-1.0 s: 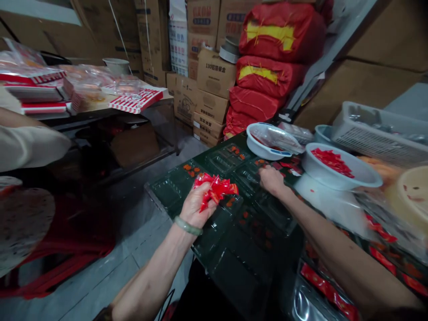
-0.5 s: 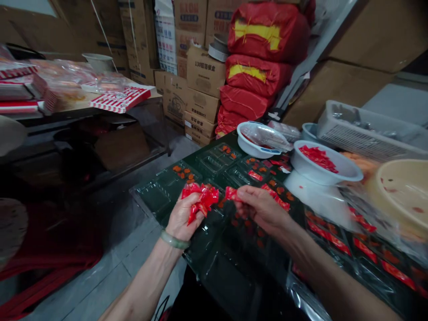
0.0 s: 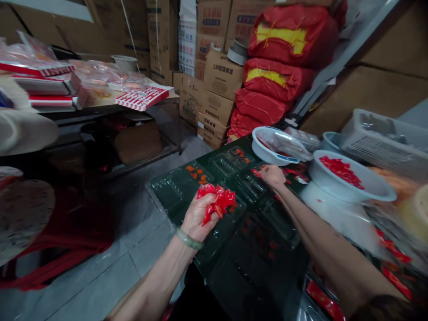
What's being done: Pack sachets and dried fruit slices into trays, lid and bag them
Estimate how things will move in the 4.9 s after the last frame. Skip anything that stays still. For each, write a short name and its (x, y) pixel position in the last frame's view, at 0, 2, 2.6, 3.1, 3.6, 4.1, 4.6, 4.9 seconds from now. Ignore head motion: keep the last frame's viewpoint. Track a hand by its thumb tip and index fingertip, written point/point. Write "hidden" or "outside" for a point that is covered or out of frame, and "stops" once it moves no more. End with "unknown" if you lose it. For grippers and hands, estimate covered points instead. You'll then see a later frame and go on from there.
bunch of red sachets: (216, 200) (204, 201) (203, 199) (199, 211) (182, 225) (169, 236) (167, 240) (164, 244)
red sachet: hidden hidden hidden (228, 210) (216, 215) (219, 221) stops
red sachet: hidden hidden hidden hidden hidden (214, 218) (209, 193) (197, 180)
left hand: (218, 198)/(211, 190) (211, 196)/(204, 191) (211, 194)/(204, 190) (208, 206)/(202, 205) (193, 221)/(189, 216) (188, 231)/(183, 218) (184, 233)/(179, 219) (180, 238)/(176, 223)

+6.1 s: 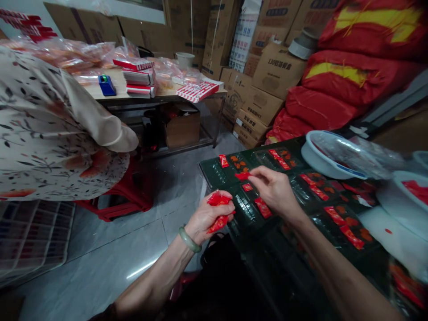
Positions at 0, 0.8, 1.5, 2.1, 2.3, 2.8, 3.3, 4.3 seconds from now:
bunch of red sachets: (219, 210) (205, 203) (222, 218) (202, 204) (211, 216) (235, 232) (214, 211) (251, 257)
red sachet: (243, 176) (232, 173) stops
red sachet: hidden hidden hidden hidden hidden (257, 213) (252, 192) (268, 204)
left hand: (237, 209)/(230, 199) (220, 198)/(214, 192) (240, 214)/(232, 203) (222, 200)/(215, 188) (233, 213)/(228, 194) (244, 224)/(247, 215) (224, 206)/(225, 198) (268, 259)/(264, 251)
right hand: (247, 179)/(246, 183) (227, 163)/(225, 156) (248, 190)/(248, 191) (243, 226)/(239, 227) (240, 223)/(236, 219) (263, 210)/(265, 218) (254, 194)/(253, 195) (301, 243)/(304, 248)

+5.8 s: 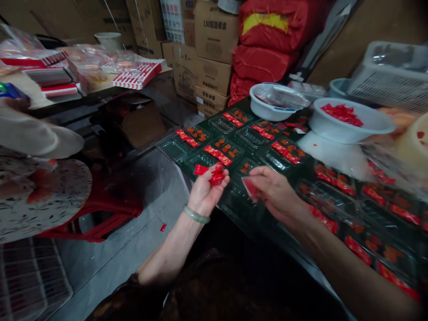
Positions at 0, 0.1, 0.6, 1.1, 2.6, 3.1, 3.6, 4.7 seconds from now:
bunch of red sachets: (213, 174) (207, 172) (212, 173) (224, 179) (318, 201) (362, 158) hidden hidden
red sachet with clear back: (250, 186) (254, 181) (259, 192) hidden (256, 190) stops
cream plastic basin: (416, 143) (416, 143) (416, 143) (416, 143) (416, 143) (416, 143) (414, 142) (314, 101)
left hand: (217, 170)/(218, 166) (211, 168)/(212, 165) (216, 167)/(218, 165) (230, 177)/(231, 174) (317, 178)/(333, 195) (364, 142)/(383, 152) outside (384, 106)/(374, 102)
right hand: (251, 180)/(254, 177) (257, 178)/(261, 174) (267, 192)/(265, 193) (235, 193)/(229, 193) (329, 205)/(354, 169) outside outside outside

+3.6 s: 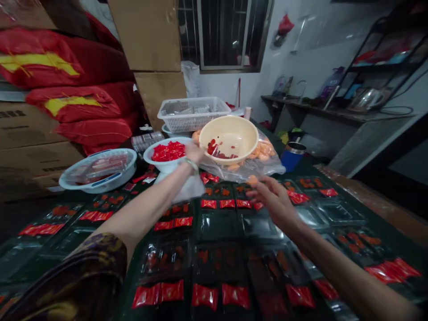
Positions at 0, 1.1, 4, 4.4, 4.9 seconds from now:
cream plastic basin: (229, 139) (161, 147) (155, 149) stops
clear bag of dried fruit slices: (257, 157) (234, 135) outside stops
orange fruit slice: hidden hidden (75, 239) (14, 274) (53, 256)
left hand: (216, 154)/(214, 150) (169, 150)/(165, 148) unknown
right hand: (255, 184)/(256, 177) (269, 143)/(270, 146) (52, 259)/(60, 244) outside (60, 238)/(68, 240)

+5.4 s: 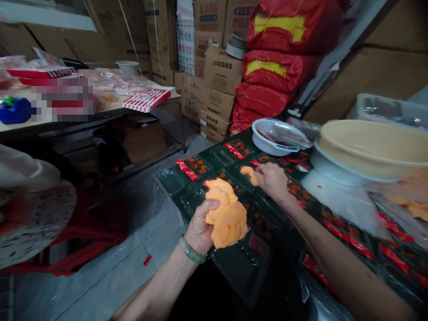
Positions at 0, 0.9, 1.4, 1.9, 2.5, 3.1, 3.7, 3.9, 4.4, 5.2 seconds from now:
bunch of orange fruit slices: (226, 215) (217, 217) (217, 224) (212, 226) (205, 228) (200, 219) (190, 229) (180, 248) (172, 256) (160, 267)
orange fruit slice: hidden (239, 156) (222, 155) stops
orange fruit slice: hidden hidden hidden (239, 193) (235, 149) (226, 161) (229, 159) stops
orange fruit slice: hidden hidden hidden hidden hidden hidden (210, 209) (195, 177) (170, 175) (182, 171)
left hand: (219, 204)/(230, 198) (212, 205)/(220, 198) (209, 210)/(219, 207) unknown
right hand: (256, 173)/(256, 174) (239, 155)/(242, 152) (226, 154)/(222, 155) (233, 179)/(239, 184) (235, 150)/(234, 150) (217, 155)/(216, 154) (188, 216)/(193, 216) (187, 182)/(186, 181) (163, 176)/(166, 176) (159, 199)/(171, 192)

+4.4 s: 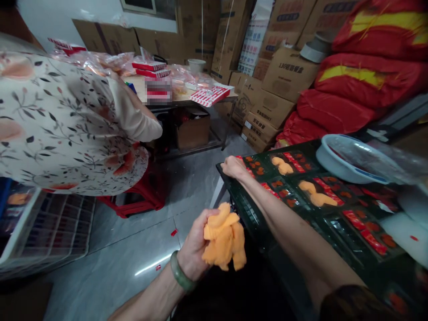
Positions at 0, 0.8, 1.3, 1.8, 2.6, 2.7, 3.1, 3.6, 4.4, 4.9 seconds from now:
bunch of orange fruit slices: (242, 235) (227, 240) (221, 233) (233, 246) (257, 273) (253, 264) (267, 267) (259, 281) (252, 248) (263, 257)
orange fruit slice: (223, 166) (237, 166) stops
orange fruit slice: hidden (242, 188) (235, 175) (240, 173) (248, 176) stops
orange fruit slice: hidden hidden hidden hidden hidden hidden (283, 261) (309, 231) (260, 205) (271, 208)
right hand: (226, 165)/(226, 165) (246, 184)/(251, 181) (245, 177)/(240, 180) (240, 177)/(238, 168) (264, 195)/(261, 197) (262, 194)/(259, 196) (282, 267)/(282, 262) (312, 241)/(304, 227) (262, 206)/(256, 203) (324, 300)/(324, 292)

